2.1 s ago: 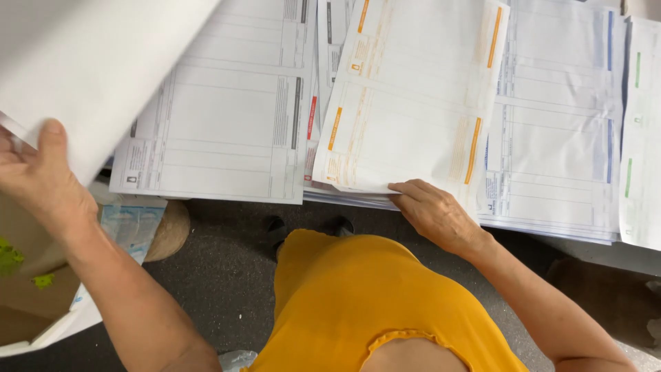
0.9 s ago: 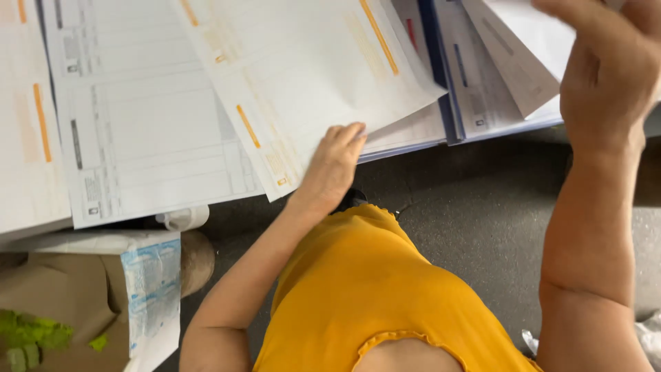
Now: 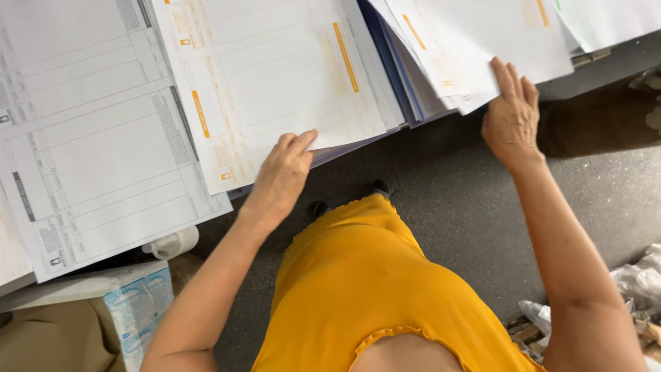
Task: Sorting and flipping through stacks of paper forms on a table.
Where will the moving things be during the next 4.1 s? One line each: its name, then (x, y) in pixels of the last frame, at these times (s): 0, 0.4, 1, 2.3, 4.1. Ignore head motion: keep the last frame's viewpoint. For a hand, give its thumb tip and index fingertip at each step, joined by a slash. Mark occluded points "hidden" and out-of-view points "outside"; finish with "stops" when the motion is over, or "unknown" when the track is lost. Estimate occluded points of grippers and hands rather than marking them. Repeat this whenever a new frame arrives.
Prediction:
bunch of forms with orange-printed top sheet: (477, 41) (474, 18) (484, 21) outside outside
bunch of forms with orange-printed top sheet: (274, 77) (285, 70) (279, 96) (359, 66) hidden
left hand: (302, 159)/(309, 152) (312, 161)/(309, 157) (301, 186)/(296, 173) (385, 154)/(369, 159) (482, 115)/(485, 72)
right hand: (496, 102)/(495, 100) (491, 106)/(498, 99) (527, 53)/(527, 27) (572, 70)/(582, 69) (643, 65)/(640, 74)

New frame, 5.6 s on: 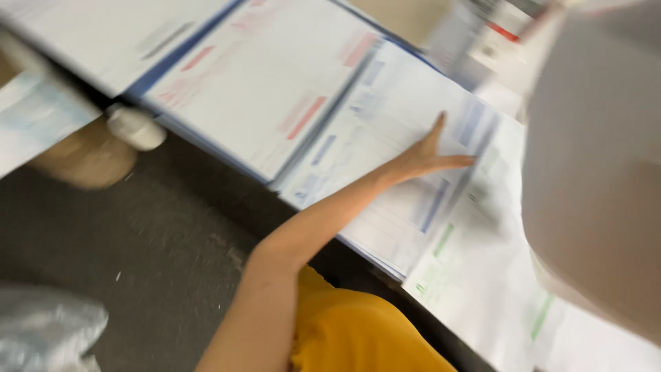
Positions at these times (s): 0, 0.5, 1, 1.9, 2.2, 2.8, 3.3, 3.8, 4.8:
bunch of forms with orange-printed top sheet: hidden (491, 169) (508, 148) (494, 143) (469, 130) (494, 191) outside (638, 338) hidden
left hand: (470, 166)/(441, 117) (427, 120)/(417, 108) (461, 87)/(466, 46) (401, 106)/(393, 49) (357, 112)/(343, 61) (418, 131)/(404, 88) (495, 311)/(519, 274) (499, 314)/(522, 278) (534, 318)/(547, 289)

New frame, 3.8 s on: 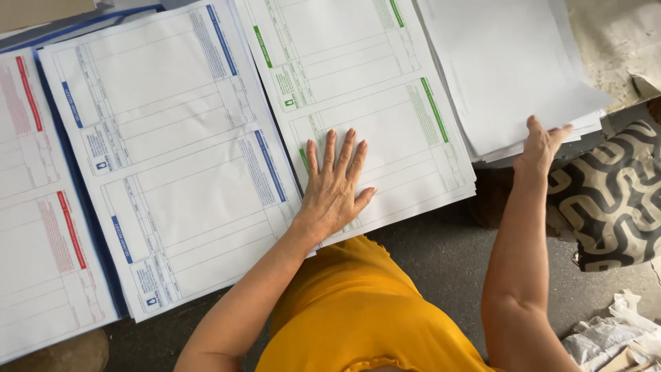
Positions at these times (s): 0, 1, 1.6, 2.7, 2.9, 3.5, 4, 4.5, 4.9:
stack of face-down white forms: (501, 155) (501, 155) (537, 73) (581, 80) (583, 86) outside outside (643, 72) (553, 71)
left hand: (375, 191)/(363, 146) (398, 168)/(392, 129) (529, 33)/(532, 20) outside outside outside outside unknown
right hand: (530, 115)/(564, 117) (439, 308)/(439, 303) (593, 143)/(584, 145) (636, 141)/(643, 142) (632, 144)/(646, 139) outside outside (652, 141)/(651, 130) (568, 134)/(557, 128)

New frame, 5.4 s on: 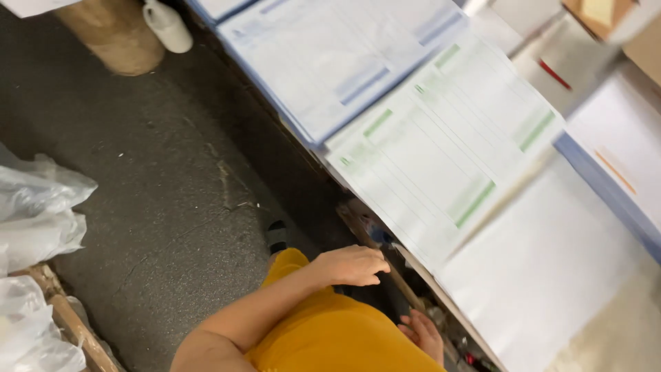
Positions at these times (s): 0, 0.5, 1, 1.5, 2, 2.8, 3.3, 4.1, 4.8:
left hand: (374, 281)/(383, 271) (241, 200)/(245, 187) (125, 112)/(132, 100) (56, 19)/(67, 11) outside outside outside outside outside
right hand: (425, 315)/(418, 312) (286, 192)/(288, 192) outside outside outside outside outside outside outside

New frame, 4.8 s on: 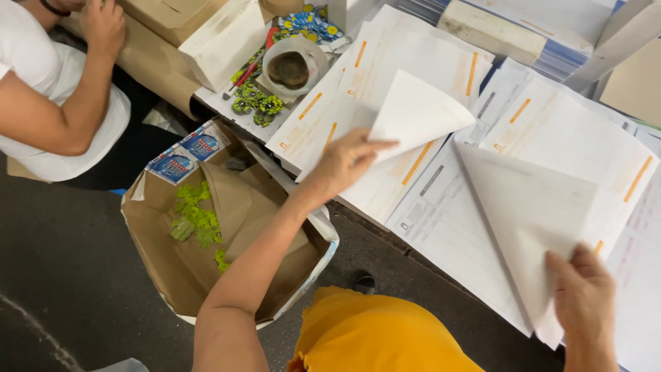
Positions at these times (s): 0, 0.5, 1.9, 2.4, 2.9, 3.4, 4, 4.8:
bunch of forms with orange-printed top sheet: (558, 186) (600, 202) (634, 248) (599, 239) (618, 226) outside outside outside
bunch of forms with orange-printed top sheet: (398, 114) (488, 154) (522, 108) (556, 157) (562, 182) (601, 252) (583, 243) outside
left hand: (378, 159)/(393, 140) (469, 252)/(476, 247) (432, 127)/(424, 90) (492, 188)/(521, 165) (522, 226)/(551, 209) (549, 346)/(548, 345) (531, 310)/(528, 305) outside
right hand: (558, 255)/(568, 240) (587, 297)/(593, 265) (561, 347)/(579, 322) (549, 329)/(547, 324) (610, 284)/(622, 262) outside outside unknown

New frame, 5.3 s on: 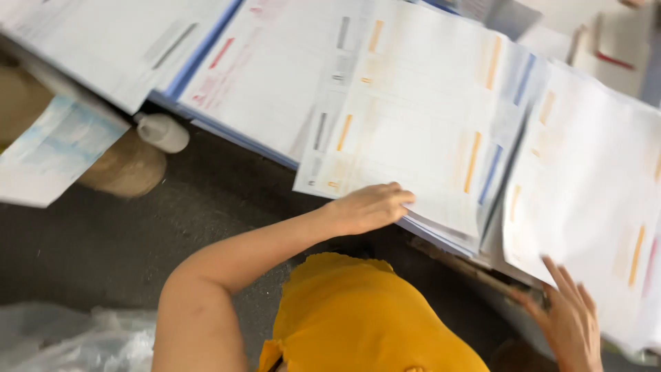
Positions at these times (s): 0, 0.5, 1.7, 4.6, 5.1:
bunch of forms with orange-printed top sheet: (589, 196) (580, 169) (659, 148) outside outside
bunch of forms with orange-printed top sheet: (418, 124) (420, 105) (467, 161) hidden hidden
left hand: (396, 213)/(389, 214) (394, 200)/(392, 195) (466, 271)/(467, 267) outside (603, 336)/(615, 337)
right hand: (525, 296)/(545, 283) (575, 262)/(572, 253) outside outside outside

